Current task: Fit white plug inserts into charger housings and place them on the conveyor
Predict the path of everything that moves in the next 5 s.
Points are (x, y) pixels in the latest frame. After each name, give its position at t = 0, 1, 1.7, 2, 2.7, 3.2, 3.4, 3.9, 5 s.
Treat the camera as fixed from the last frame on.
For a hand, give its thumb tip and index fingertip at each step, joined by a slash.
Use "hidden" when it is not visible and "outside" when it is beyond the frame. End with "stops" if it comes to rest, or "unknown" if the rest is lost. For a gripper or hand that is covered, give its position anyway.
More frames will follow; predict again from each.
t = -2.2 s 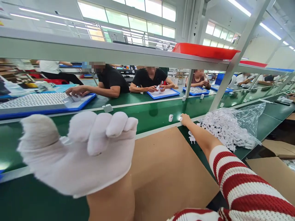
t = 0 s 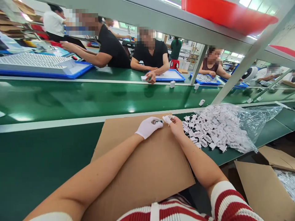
white charger housing: (158, 122) (158, 122) (157, 122) (156, 122) (156, 113) (153, 108) (152, 106) stops
white plug insert: (167, 120) (165, 121) (156, 116) (156, 117) (159, 110) (154, 105) (152, 103) stops
white charger housing: (202, 103) (202, 103) (202, 103) (202, 103) (202, 103) (202, 103) (202, 103) (171, 105) (163, 121)
white plug insert: hidden hidden hidden hidden hidden (181, 122) (173, 129) (184, 119) (172, 118)
left hand: (162, 125)/(160, 122) (162, 126)/(160, 122) (163, 128)/(160, 127) (163, 128)/(160, 127) (156, 116)/(151, 117) (152, 103)/(143, 92) (167, 107)/(168, 98) (166, 109)/(163, 106) (165, 125)/(164, 122)
right hand: (165, 119)/(166, 117) (170, 127)/(167, 120) (166, 127)/(157, 120) (166, 126)/(157, 121) (175, 126)/(170, 122) (172, 126)/(169, 124) (162, 132)/(161, 130) (164, 123)/(165, 120) (172, 122)/(169, 117)

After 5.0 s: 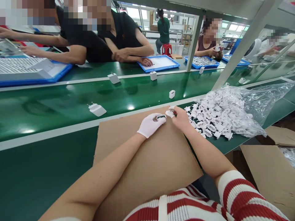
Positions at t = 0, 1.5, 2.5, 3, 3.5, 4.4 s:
white charger housing: (161, 118) (160, 120) (121, 104) (106, 107) stops
white plug insert: (170, 114) (163, 118) (120, 101) (102, 104) stops
white charger housing: (172, 94) (172, 94) (172, 94) (135, 100) (159, 119) (160, 119)
white plug insert: hidden hidden (184, 114) (166, 120) (166, 113) (163, 116)
left hand: (164, 120)/(163, 117) (164, 120)/(161, 120) (125, 102)/(119, 104) (138, 102)/(136, 98) (164, 125)/(163, 117) (165, 123)/(161, 121)
right hand: (172, 116)/(168, 111) (167, 119)/(157, 116) (189, 114)/(188, 112) (166, 123)/(166, 120) (166, 116)/(167, 111) (168, 119)/(159, 115)

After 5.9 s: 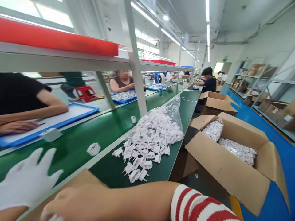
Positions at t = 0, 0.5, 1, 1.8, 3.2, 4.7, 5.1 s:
white charger housing: (94, 149) (74, 181) (51, 218) outside hidden hidden hidden
white plug insert: hidden hidden (77, 181) outside hidden hidden hidden
white charger housing: (134, 119) (134, 119) (134, 119) (134, 119) (134, 119) (106, 170) (110, 166)
white plug insert: hidden hidden hidden hidden (82, 194) (68, 193) (62, 198)

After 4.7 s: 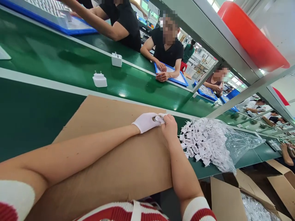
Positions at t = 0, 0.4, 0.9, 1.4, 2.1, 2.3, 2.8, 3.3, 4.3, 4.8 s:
white charger housing: (158, 119) (160, 119) (157, 120) (158, 120) (157, 120) (157, 119) (147, 118) (151, 115) (154, 122) (150, 117)
white plug insert: (162, 118) (161, 118) (163, 120) (162, 119) (160, 119) (161, 119) (150, 112) (155, 109) (158, 114) (153, 110)
left hand: (161, 123)/(157, 122) (159, 122)/(161, 121) (160, 124)/(159, 121) (161, 123)/(158, 122) (159, 123)/(157, 122) (159, 122)/(157, 122) (159, 117)/(149, 120) (161, 110)/(156, 117) (161, 110)/(163, 114) (157, 107)/(158, 113)
right hand: (165, 123)/(158, 117) (165, 123)/(159, 122) (165, 121)/(160, 116) (165, 123)/(159, 119) (164, 123)/(158, 118) (163, 122)/(160, 113) (151, 124)/(154, 112) (155, 121)/(159, 111) (160, 129)/(167, 115) (156, 124)/(160, 112)

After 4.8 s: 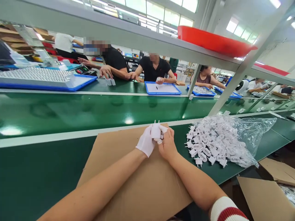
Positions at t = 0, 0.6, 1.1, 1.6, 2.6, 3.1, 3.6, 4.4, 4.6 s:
white charger housing: (156, 133) (143, 117) (122, 115) (97, 113) stops
white plug insert: (156, 126) (143, 113) (121, 111) (95, 108) stops
left hand: (155, 124)/(159, 128) (145, 119)/(144, 114) (133, 110)/(119, 103) (156, 131)/(157, 133) (160, 129)/(157, 133) (163, 131)/(162, 132) (161, 132)/(161, 132) (157, 134)/(158, 137) (157, 133)/(157, 137)
right hand: (159, 139)/(159, 127) (159, 142)/(157, 131) (159, 141)/(155, 135) stops

